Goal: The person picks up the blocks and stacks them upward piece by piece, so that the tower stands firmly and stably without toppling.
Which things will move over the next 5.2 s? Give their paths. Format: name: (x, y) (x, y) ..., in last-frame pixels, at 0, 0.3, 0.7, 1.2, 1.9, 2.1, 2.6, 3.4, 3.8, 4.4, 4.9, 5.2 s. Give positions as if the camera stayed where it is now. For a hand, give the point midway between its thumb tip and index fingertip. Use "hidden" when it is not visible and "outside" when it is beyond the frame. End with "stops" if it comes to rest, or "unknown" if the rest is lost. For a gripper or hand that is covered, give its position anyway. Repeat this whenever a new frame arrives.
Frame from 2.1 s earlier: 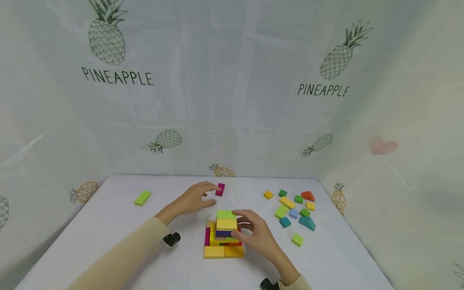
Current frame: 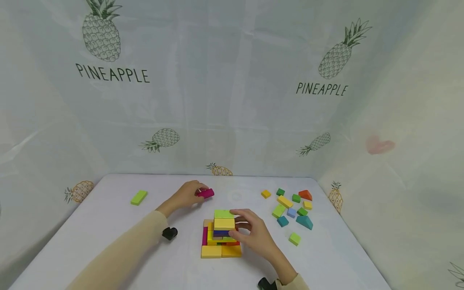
magenta rectangular block: (207, 193) (212, 194) (220, 206) (225, 212) stops
light green rectangular block: (139, 197) (139, 197) (139, 197) (139, 197) (139, 197) (139, 197) (139, 197) (139, 197) (140, 196) (146, 199) (167, 194) (186, 197)
left hand: (206, 197) (211, 199) (220, 210) (225, 215) (225, 216) (225, 216) (218, 213) (148, 193) (137, 198) (143, 202) (165, 198) (184, 201)

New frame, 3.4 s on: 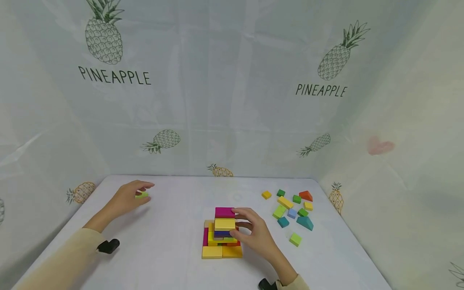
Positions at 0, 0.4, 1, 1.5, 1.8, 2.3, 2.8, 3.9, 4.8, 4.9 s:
light green rectangular block: (142, 195) (141, 197) (147, 199) (168, 195) (187, 197) (210, 211) (223, 219) stops
left hand: (149, 194) (138, 199) (144, 203) (166, 199) (185, 201) (210, 215) (223, 225) (223, 221) (224, 217) (223, 217)

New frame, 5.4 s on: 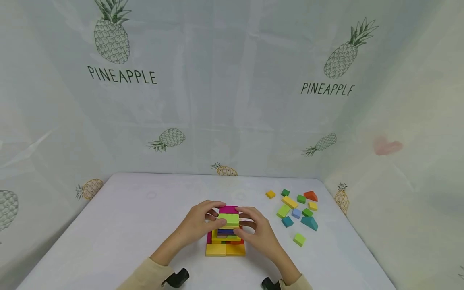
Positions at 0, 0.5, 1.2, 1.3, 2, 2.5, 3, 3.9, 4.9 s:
light green rectangular block: (284, 211) (284, 211) (284, 211) (284, 211) (277, 210) (263, 201) (239, 207) (229, 209) (227, 208)
right hand: (235, 222) (245, 220) (287, 209) (287, 210) (281, 213) (266, 206) (240, 212) (232, 213) (237, 210)

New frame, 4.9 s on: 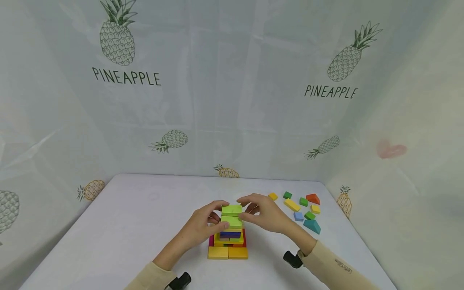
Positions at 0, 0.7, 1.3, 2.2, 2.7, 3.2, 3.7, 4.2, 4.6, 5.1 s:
yellow rectangular block: (292, 205) (292, 205) (290, 203) (268, 200) (243, 213) (238, 218) (236, 218) (235, 218) stops
right hand: (240, 212) (289, 201) (294, 207) (271, 204) (244, 217) (239, 222) stops

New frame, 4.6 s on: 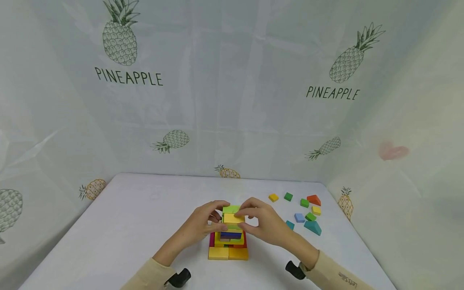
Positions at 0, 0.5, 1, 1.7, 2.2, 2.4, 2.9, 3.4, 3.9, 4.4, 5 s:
small yellow square block: (273, 197) (273, 197) (273, 197) (273, 197) (273, 197) (274, 197) (271, 202) (258, 196) (235, 203) (232, 207) (228, 207)
right hand: (237, 225) (237, 226) (236, 225) (272, 202) (277, 199) (276, 200) (273, 206) (259, 201) (234, 208) (233, 210) (229, 211)

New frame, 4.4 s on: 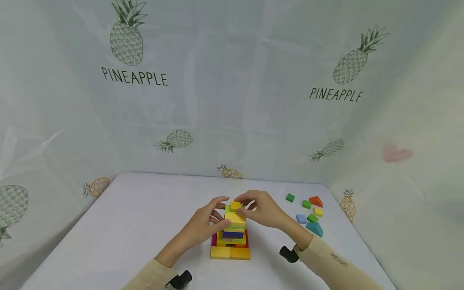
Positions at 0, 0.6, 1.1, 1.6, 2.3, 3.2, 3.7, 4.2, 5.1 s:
small dark green square block: (290, 197) (290, 197) (290, 197) (290, 197) (289, 196) (283, 204) (259, 199) (243, 206) (241, 207)
right hand: (235, 210) (232, 210) (238, 208) (281, 199) (292, 199) (285, 207) (261, 204) (243, 211) (240, 211)

